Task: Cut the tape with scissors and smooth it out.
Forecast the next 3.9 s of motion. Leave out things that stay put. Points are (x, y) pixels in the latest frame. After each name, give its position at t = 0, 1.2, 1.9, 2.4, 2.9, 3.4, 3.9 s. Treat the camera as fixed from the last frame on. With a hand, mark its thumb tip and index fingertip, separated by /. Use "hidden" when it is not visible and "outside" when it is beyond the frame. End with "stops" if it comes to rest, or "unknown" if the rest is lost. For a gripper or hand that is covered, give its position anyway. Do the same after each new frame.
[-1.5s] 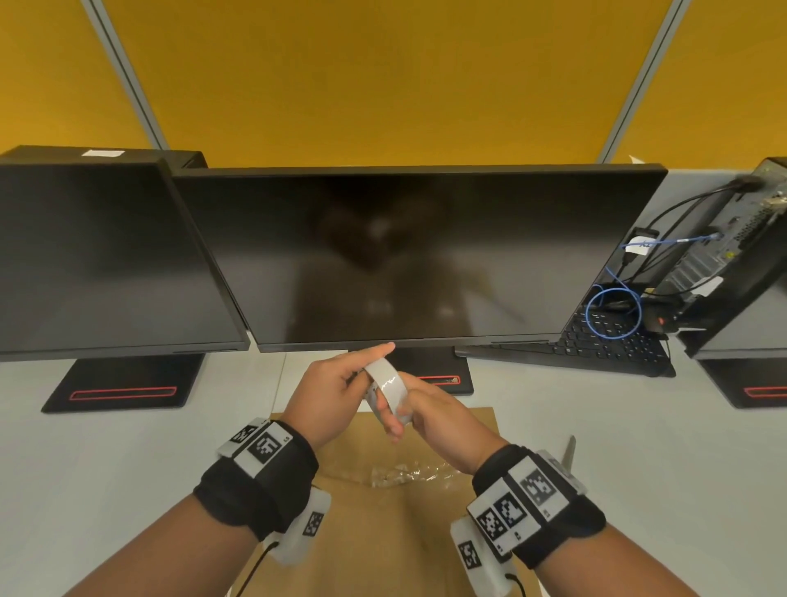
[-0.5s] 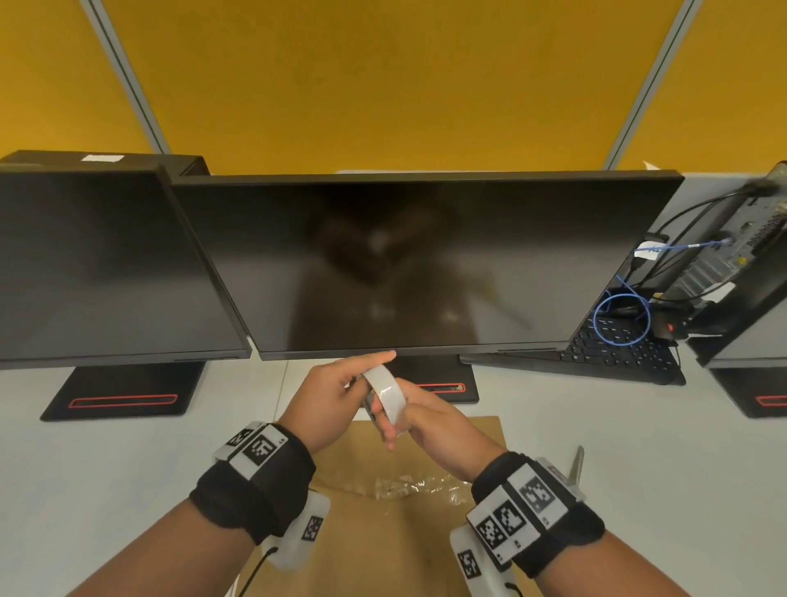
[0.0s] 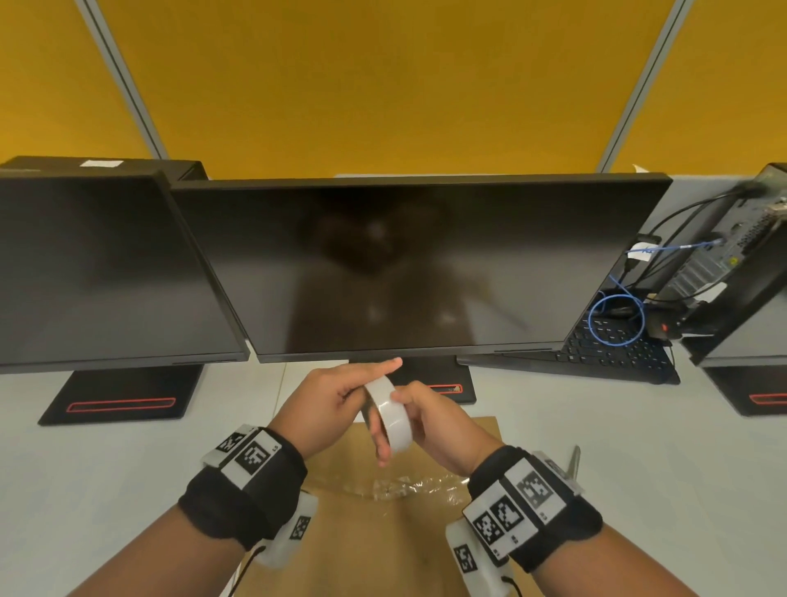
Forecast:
roll of clear tape: (390, 414) (384, 442) (387, 439) (372, 422) (368, 430) (389, 425) (387, 431)
left hand: (368, 381)/(403, 359) (375, 404)/(414, 384) (377, 405)/(414, 383) (358, 388)/(386, 366) (358, 397)/(387, 378) (373, 402)/(403, 373) (377, 406)/(406, 377)
right hand: (391, 392)/(372, 434) (390, 428)/(368, 447) (396, 429)/(373, 444) (392, 416)/(381, 393) (386, 416)/(382, 416) (397, 405)/(373, 427) (400, 420)/(375, 429)

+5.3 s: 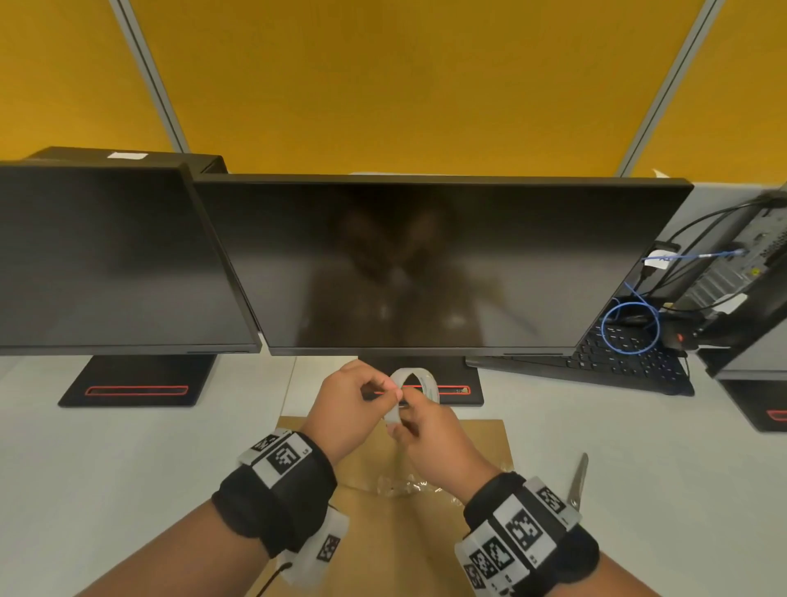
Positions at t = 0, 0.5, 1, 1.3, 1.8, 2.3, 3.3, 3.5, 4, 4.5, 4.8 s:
roll of clear tape: (412, 394) (402, 392) (380, 420) (379, 430) (383, 434) (383, 420) (385, 425) (383, 422) (386, 429) (382, 417) (384, 418)
left hand: (397, 388)/(399, 388) (376, 371)/(385, 344) (379, 387)/(402, 356) (373, 422)/(403, 380) (377, 400)/(403, 364) (363, 420)/(389, 375) (366, 401)/(388, 360) (364, 401)/(387, 357) (387, 428)/(398, 364) (379, 407)/(392, 353) (381, 407)/(396, 353)
right hand: (388, 418)/(383, 399) (394, 417)/(384, 398) (384, 412)/(392, 436) (392, 420)/(409, 445) (398, 421)/(404, 445) (392, 400)/(384, 408) (399, 408)/(397, 416) (395, 408)/(389, 418) (397, 416)/(393, 423) (391, 407)/(390, 409) (393, 408)/(383, 408)

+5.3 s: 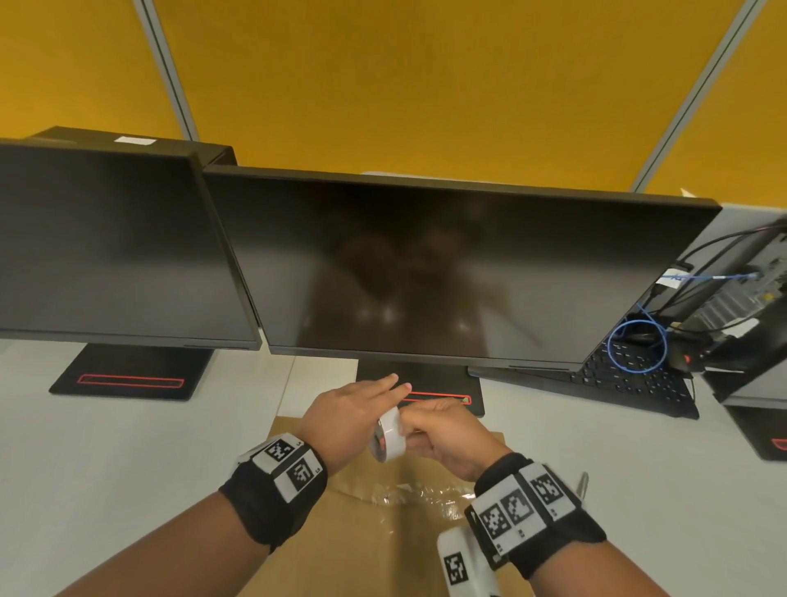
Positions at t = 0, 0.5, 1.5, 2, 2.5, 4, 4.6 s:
left hand: (391, 411)/(412, 370) (378, 403)/(403, 363) (378, 412)/(409, 371) (379, 405)/(404, 364) (378, 403)/(402, 360) (376, 394)/(387, 354) (377, 396)/(394, 360)
right hand: (399, 430)/(383, 432) (397, 423)/(386, 421) (405, 430)/(390, 438) (409, 423)/(396, 423) (403, 421)/(397, 427) (401, 409)/(397, 424) (401, 417)/(406, 422)

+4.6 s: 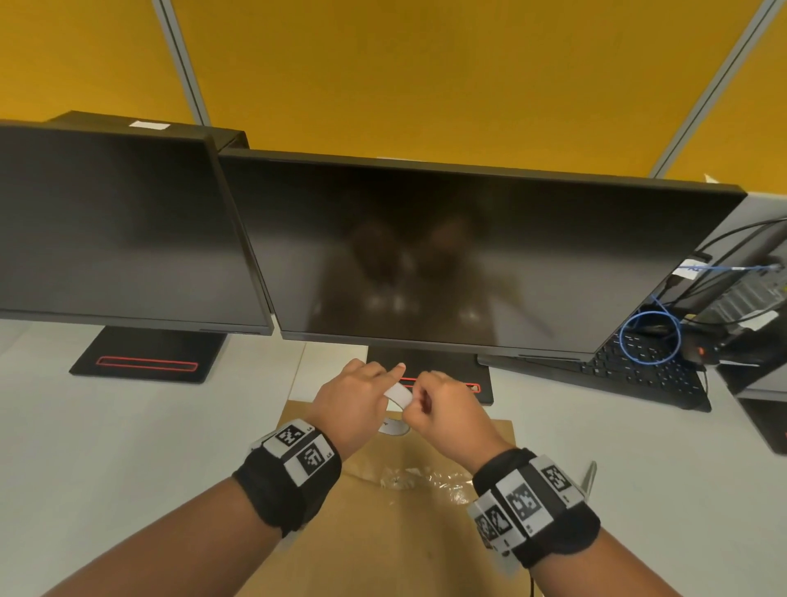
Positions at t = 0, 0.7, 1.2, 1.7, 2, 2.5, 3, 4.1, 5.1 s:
roll of clear tape: (397, 407) (394, 409) (396, 409) (395, 419) (399, 423) (403, 431) (400, 429) (398, 409) (399, 388)
left hand: (388, 381)/(405, 346) (383, 379)/(402, 347) (383, 377)/(403, 344) (389, 388)/(415, 382) (395, 392)/(419, 391) (410, 404)/(420, 403) (405, 403)/(417, 402) (392, 376)/(411, 361) (388, 367)/(401, 380)
right hand: (411, 402)/(417, 407) (411, 395)/(402, 399) (416, 399)/(410, 407) (406, 408)/(393, 419) (411, 422)/(404, 431) (410, 400)/(386, 430) (409, 397)/(385, 429) (414, 393)/(388, 416) (397, 401)/(380, 405)

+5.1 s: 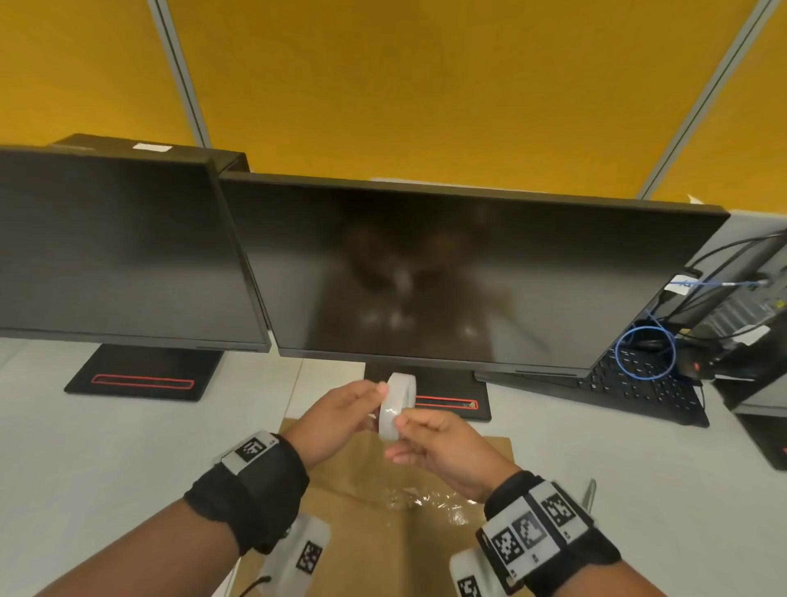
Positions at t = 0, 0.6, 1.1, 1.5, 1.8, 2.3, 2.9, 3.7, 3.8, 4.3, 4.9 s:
roll of clear tape: (396, 406) (393, 456) (400, 455) (401, 451) (401, 449) (410, 450) (405, 448) (410, 429) (411, 432) (412, 436) (417, 439)
left hand: (385, 386)/(398, 398) (382, 458)/(388, 473) (395, 468)/(410, 461) (391, 447)/(404, 464) (388, 470)/(414, 458) (407, 453)/(415, 466) (393, 468)/(418, 457) (397, 427)/(401, 425) (397, 428)/(398, 429) (393, 459)/(393, 447) (401, 439)/(396, 441)
right hand: (395, 420)/(377, 424) (390, 462)/(386, 447) (394, 467)/(385, 438) (397, 463)/(388, 435) (398, 464)/(389, 435) (400, 468)/(391, 439) (402, 464)/(394, 434) (406, 440)/(407, 415) (405, 443)/(405, 418) (406, 443)/(406, 418) (409, 446)/(406, 425)

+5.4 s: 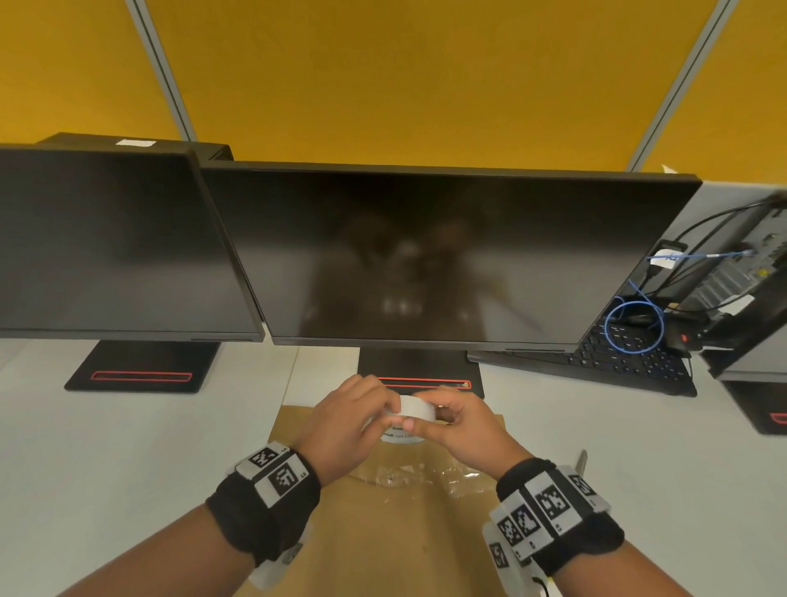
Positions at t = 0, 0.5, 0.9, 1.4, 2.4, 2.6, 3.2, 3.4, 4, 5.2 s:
roll of clear tape: (409, 416) (412, 415) (405, 422) (401, 408) (418, 411) (414, 427) (388, 423) (401, 415) (415, 469) (422, 477)
left hand: (398, 415)/(396, 415) (398, 415)/(392, 422) (387, 411)/(385, 419) (364, 381)/(366, 386) (376, 403)/(378, 389) (388, 406)/(389, 368) (358, 390)/(363, 395) (343, 391)/(348, 399) (296, 398)/(298, 405) (352, 385)/(347, 403)
right hand: (402, 422)/(399, 402) (399, 423)/(401, 405) (403, 428)/(402, 408) (411, 408)/(407, 398) (425, 405)/(413, 417) (420, 409)/(407, 430) (401, 439)/(409, 441) (412, 423)/(421, 432) (407, 453)/(411, 468) (406, 468)/(416, 468)

